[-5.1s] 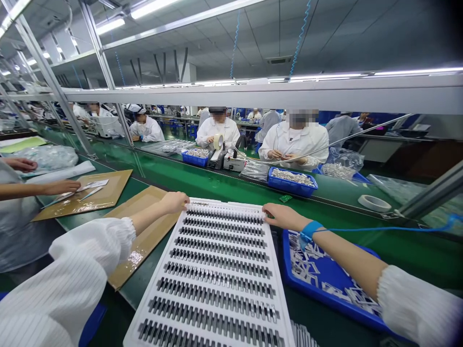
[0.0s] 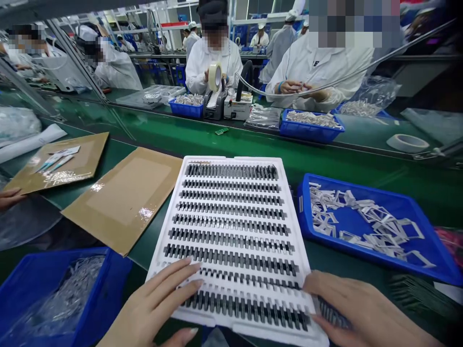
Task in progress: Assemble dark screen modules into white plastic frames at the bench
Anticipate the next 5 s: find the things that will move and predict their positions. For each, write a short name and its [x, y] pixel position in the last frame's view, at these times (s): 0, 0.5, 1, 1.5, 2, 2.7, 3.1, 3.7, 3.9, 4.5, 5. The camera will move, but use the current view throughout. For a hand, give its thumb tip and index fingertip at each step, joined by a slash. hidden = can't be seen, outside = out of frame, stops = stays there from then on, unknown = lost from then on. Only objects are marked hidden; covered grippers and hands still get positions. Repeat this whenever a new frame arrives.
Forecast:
white notched plastic strip: [239, 282] [231, 276] stops
white notched plastic strip: [232, 164] [232, 164] [235, 160] [234, 162] [233, 162] [234, 161] [234, 161] [235, 158] [236, 157] [241, 221] [241, 241]
flat wooden stick: [199, 162] [199, 162] hidden hidden hidden [199, 161] [199, 158] [202, 156] [202, 153] [189, 217] [190, 232]
left hand: [190, 319]/[204, 280] [168, 200]/[173, 188] [189, 161]/[189, 163] [189, 163]/[190, 164] [192, 165]/[190, 164] [190, 160]/[190, 163] [189, 159]/[191, 160] [190, 159]/[191, 160] [191, 157]/[191, 157] [175, 224]/[183, 218] [170, 236]/[177, 228]

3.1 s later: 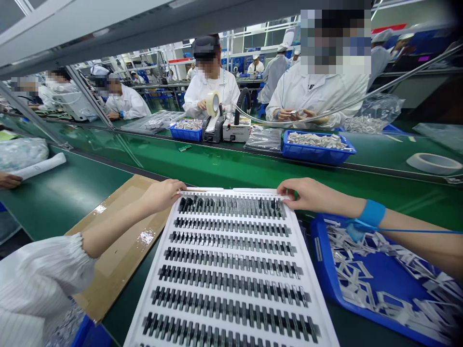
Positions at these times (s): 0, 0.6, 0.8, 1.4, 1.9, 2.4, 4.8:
white notched plastic strip: [231, 195] [232, 193] [233, 192] [237, 287] [238, 310] outside outside
flat wooden stick: [192, 192] [195, 190] [195, 187] [173, 276] [175, 293] [163, 330] [162, 338]
left hand: [182, 192]/[185, 191] [183, 192]/[185, 191] [184, 190]/[185, 189] [156, 285]/[168, 273] [149, 304]/[161, 288] [137, 338]/[154, 313] outside
right hand: [284, 199]/[280, 197] [287, 197]/[281, 197] [287, 195]/[283, 193] [337, 293]/[317, 286] [337, 346]/[321, 331] outside [278, 225]/[273, 217]

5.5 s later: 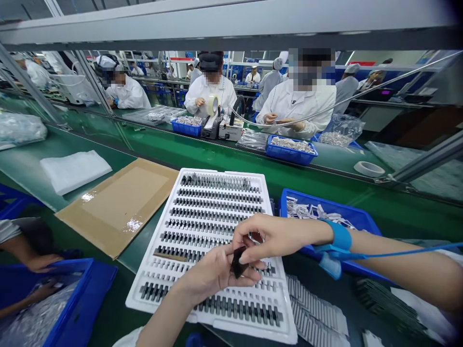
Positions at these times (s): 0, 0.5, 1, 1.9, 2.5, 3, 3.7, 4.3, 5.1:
stack of dark screen modules: [239, 261] [239, 273] [239, 277] [241, 280] [228, 261] [227, 257] [228, 257] [240, 263] [233, 268]
left hand: [232, 248]/[259, 254] [240, 279]/[257, 261] [243, 275]/[256, 255] [241, 274]/[260, 292] [223, 231]/[241, 246] [223, 231]/[235, 237] [225, 232]/[235, 239] [232, 231]/[258, 243] [219, 235]/[240, 248]
right hand: [240, 265]/[238, 261] [244, 280]/[246, 266] [242, 287]/[240, 275] [244, 293]/[241, 282] [244, 197]/[239, 195] [247, 181]/[249, 186] [253, 178]/[257, 183] [247, 264]/[241, 258] [226, 255]/[228, 256]

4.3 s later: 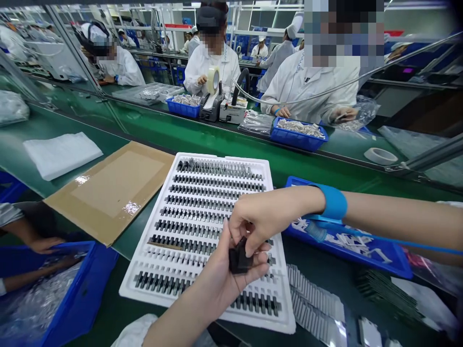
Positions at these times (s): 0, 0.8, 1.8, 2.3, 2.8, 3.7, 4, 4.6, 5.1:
stack of dark screen modules: [239, 257] [231, 263] [230, 247] [233, 240] [236, 245] [237, 238] [234, 238] [241, 241] [236, 234]
left hand: [232, 222]/[260, 236] [217, 226]/[239, 241] [216, 221]/[233, 227] [230, 221]/[236, 224] [232, 219]/[244, 223] [232, 218]/[243, 219] [230, 218]/[239, 218] [239, 219]/[251, 222] [231, 217]/[237, 216]
right hand: [248, 259]/[240, 252] [224, 249]/[226, 249] [249, 178]/[246, 178] [250, 168]/[256, 173] [255, 217]/[252, 215] [245, 166]/[244, 172] [246, 165]/[250, 170] [243, 243]/[243, 235] [240, 164]/[238, 170]

